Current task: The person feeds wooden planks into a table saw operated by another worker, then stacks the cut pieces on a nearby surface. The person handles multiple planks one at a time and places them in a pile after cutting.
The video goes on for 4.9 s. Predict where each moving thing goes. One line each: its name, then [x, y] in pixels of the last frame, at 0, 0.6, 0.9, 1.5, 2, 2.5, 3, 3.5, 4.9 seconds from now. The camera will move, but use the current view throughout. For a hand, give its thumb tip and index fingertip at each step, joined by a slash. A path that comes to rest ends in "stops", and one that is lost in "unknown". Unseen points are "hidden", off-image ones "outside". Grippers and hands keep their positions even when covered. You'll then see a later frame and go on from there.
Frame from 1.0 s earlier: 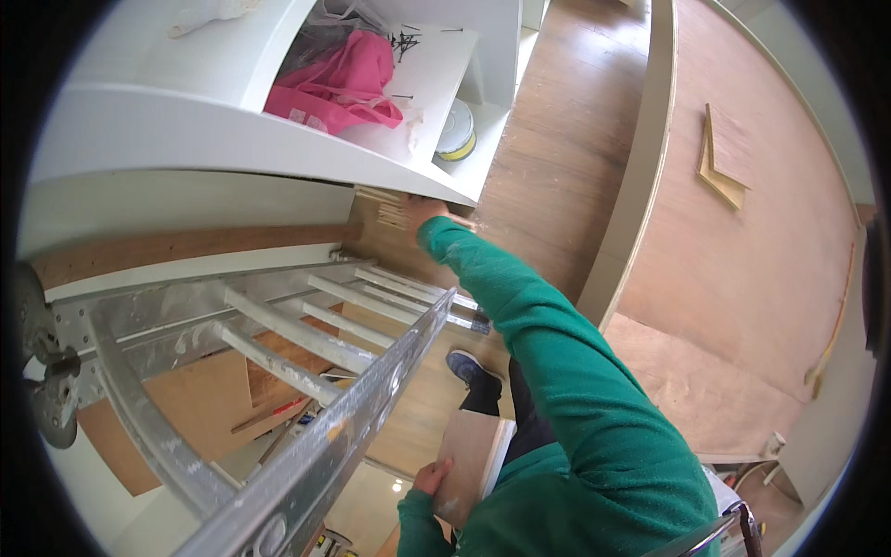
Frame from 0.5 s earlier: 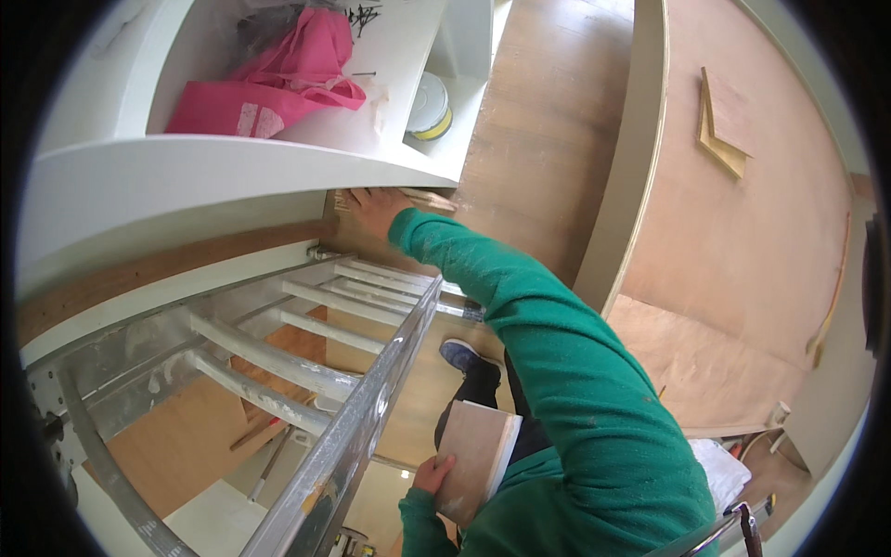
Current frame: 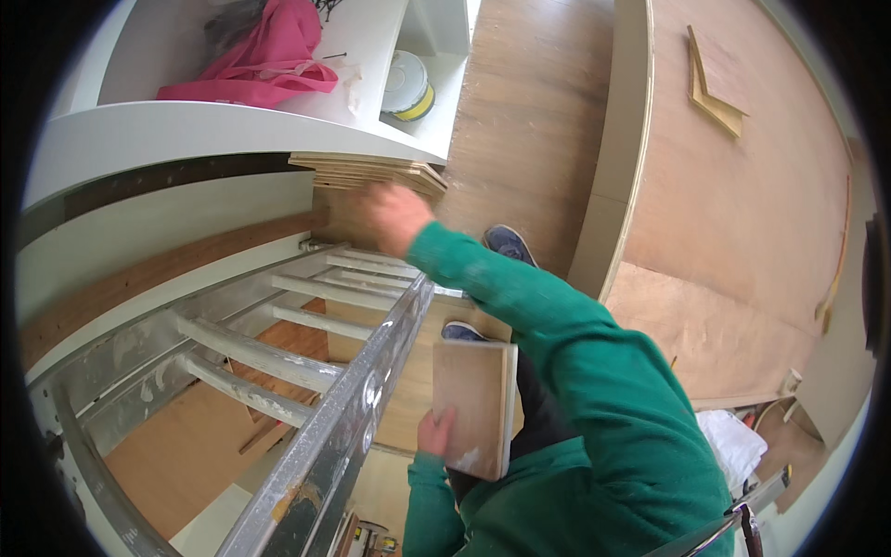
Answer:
bundle of small plywood and white boards: [473, 408] [456, 229] [401, 215] [405, 207] [393, 203] [393, 203] hidden hidden hidden
left hand: [450, 409]/[449, 405] [466, 307]/[443, 294] [444, 389]/[430, 382] [426, 380]/[417, 378] [428, 369]/[420, 368] [399, 426]/[396, 416] [388, 401]/[385, 393] [398, 375]/[393, 365] [562, 495]/[567, 487]
right hand: [373, 222]/[360, 190] [473, 268]/[480, 240] [422, 237]/[427, 215] [401, 214]/[422, 200] [446, 233]/[470, 211] [548, 413]/[553, 406] [519, 459]/[520, 451] [440, 476]/[435, 472] [439, 454]/[438, 443]

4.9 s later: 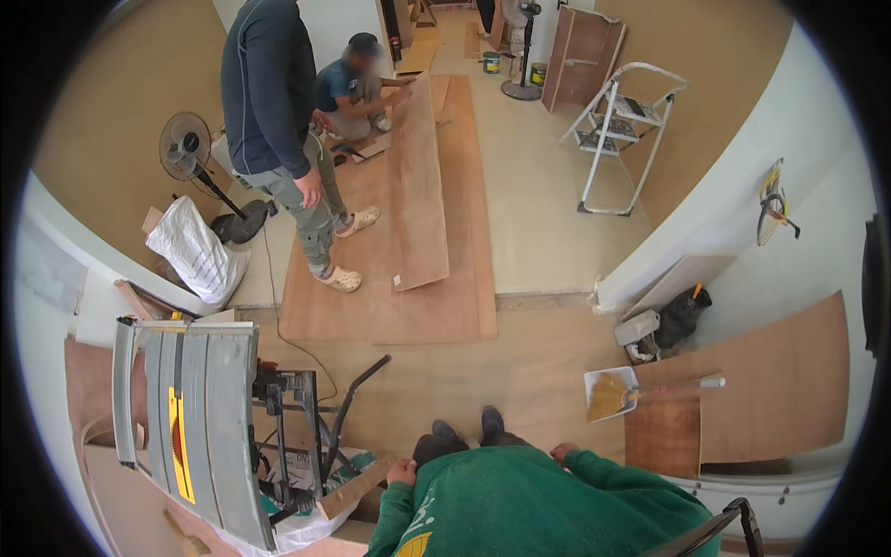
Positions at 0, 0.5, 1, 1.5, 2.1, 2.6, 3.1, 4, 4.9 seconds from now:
blue smartphone with black screen: [633, 106] [633, 106] [633, 106] [633, 106] [633, 106] [633, 106] [633, 106] [564, 65] [608, 37]
left hand: [413, 462]/[409, 463] [388, 421]/[387, 425] [451, 360]/[457, 361] [525, 275]/[525, 280] [544, 174]/[539, 181] [528, 189]/[522, 196] [556, 179]/[551, 186] [549, 83]/[535, 82] [582, 97]/[570, 102]
right hand: [547, 457]/[547, 459] [543, 420]/[547, 424] [547, 407]/[547, 408] [602, 351]/[598, 356] [618, 242]/[620, 249] [634, 137]/[638, 138] [629, 126]/[640, 125] [571, 80]/[558, 92] [615, 65]/[614, 74]

